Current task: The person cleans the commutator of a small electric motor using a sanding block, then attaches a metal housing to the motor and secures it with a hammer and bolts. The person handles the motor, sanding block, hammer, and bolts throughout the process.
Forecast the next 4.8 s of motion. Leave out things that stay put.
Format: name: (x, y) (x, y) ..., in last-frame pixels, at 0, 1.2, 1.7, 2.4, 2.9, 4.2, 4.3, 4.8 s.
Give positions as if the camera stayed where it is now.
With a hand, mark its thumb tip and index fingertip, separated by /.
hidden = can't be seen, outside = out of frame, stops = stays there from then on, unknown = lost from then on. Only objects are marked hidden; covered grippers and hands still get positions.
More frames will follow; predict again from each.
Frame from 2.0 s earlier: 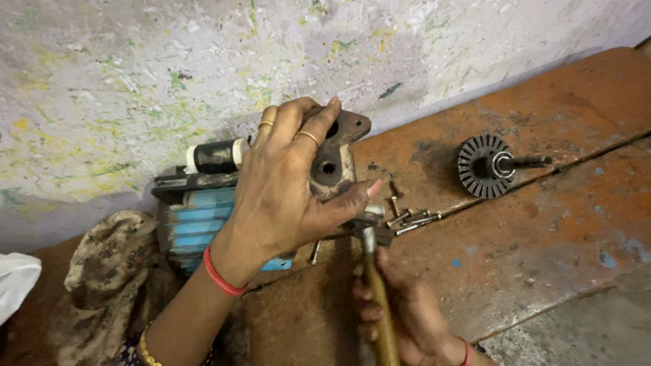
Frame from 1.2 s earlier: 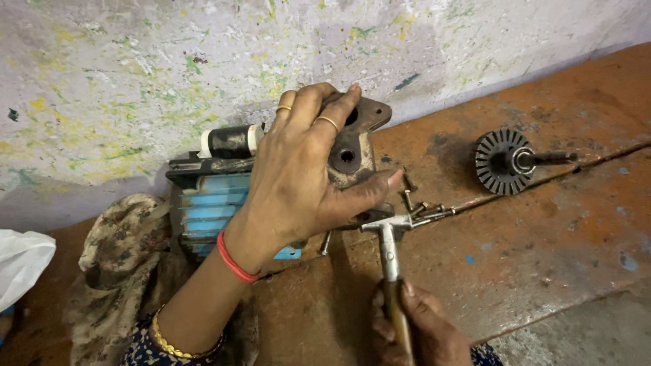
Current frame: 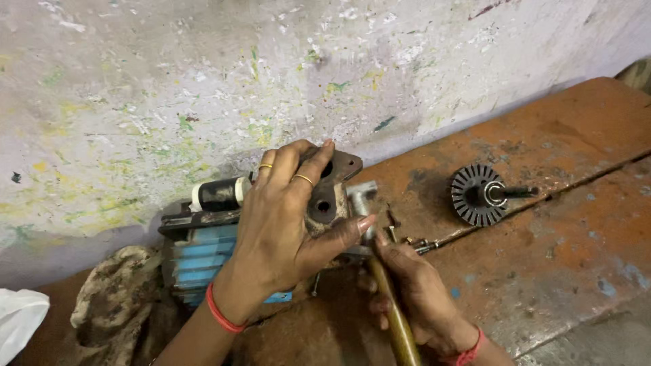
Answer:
blue electric motor with metal housing: (232, 232) (231, 233) (229, 235) (230, 240) (225, 249) (270, 236) (275, 225) (276, 231)
hammer with wooden handle: (381, 277) (386, 313) (401, 313) (387, 328) (451, 233) (449, 241) stops
left hand: (370, 226)/(324, 146) (368, 220)/(324, 146) (369, 225)/(324, 150) (370, 224)/(323, 147) (348, 223)/(317, 140) (260, 286)/(199, 194) (262, 283)/(203, 194) (314, 343)/(237, 223)
right hand: (391, 229)/(372, 250) (387, 274)/(363, 290) (414, 281)/(390, 293) (404, 310)/(378, 322) (442, 228)/(454, 224) (356, 185)/(305, 188) (372, 154)/(317, 188) (381, 186)/(371, 174)

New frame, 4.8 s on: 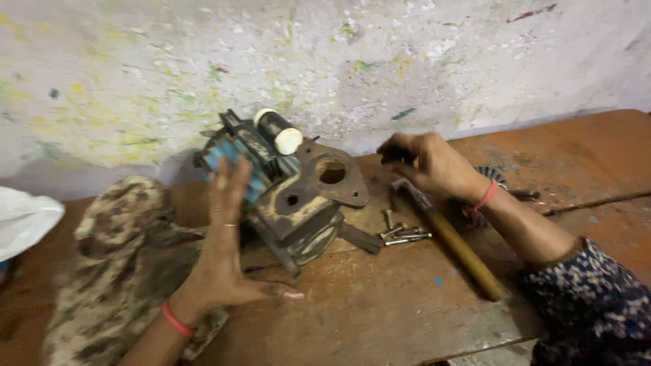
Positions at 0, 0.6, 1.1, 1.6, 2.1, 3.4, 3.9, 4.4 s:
left hand: (299, 296)/(248, 169) (312, 258)/(261, 180) (312, 255)/(256, 182) (313, 254)/(257, 185) (315, 257)/(259, 186) stops
right hand: (389, 168)/(383, 155) (414, 189)/(401, 172) (392, 221)/(393, 205) (362, 246)/(364, 234) (363, 242)/(364, 229) (353, 234)/(348, 207) (358, 246)/(357, 212) (439, 211)/(437, 200)

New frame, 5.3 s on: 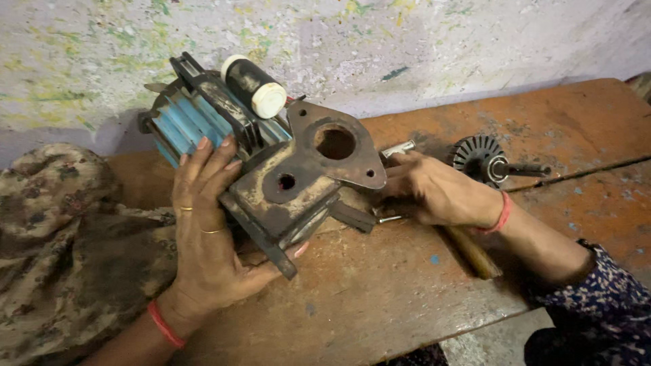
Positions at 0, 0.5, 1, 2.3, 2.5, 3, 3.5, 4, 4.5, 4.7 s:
blue electric motor with metal housing: (264, 157) (263, 157) (265, 158) (269, 158) (269, 159) (268, 159) (276, 164) (274, 158) stops
long steel bolt: hidden hidden hidden hidden hidden (365, 217) (364, 229) (354, 215) (352, 212) (348, 214)
left hand: (305, 246)/(234, 163) (301, 244)/(233, 162) (304, 249)/(236, 165) (307, 250)/(239, 166) (311, 255)/(237, 166) (313, 257)/(239, 165) (307, 267)/(245, 170) stops
right hand: (398, 202)/(380, 189) (414, 206)/(385, 173) (406, 209)/(401, 196) (391, 229)/(367, 207) (406, 230)/(385, 192) (379, 245)/(386, 233) (376, 251)/(382, 238) (365, 236)/(372, 220) (363, 213)/(371, 216) (350, 230)/(367, 217)

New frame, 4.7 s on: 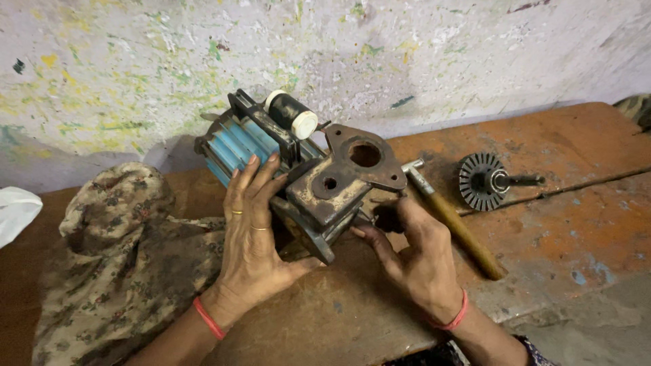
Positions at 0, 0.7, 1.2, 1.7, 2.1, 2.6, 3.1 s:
left hand: (333, 261)/(279, 174) (335, 258)/(278, 173) (345, 233)/(282, 163) (347, 228)/(314, 172) (345, 225)/(314, 173) (345, 236)/(311, 170) (345, 231)/(303, 179)
right hand: (368, 230)/(383, 218) (370, 223)/(382, 219) (367, 212)/(370, 225) (372, 210)/(367, 240) (383, 234)/(380, 216) (398, 196)/(385, 219) (446, 208)/(449, 201)

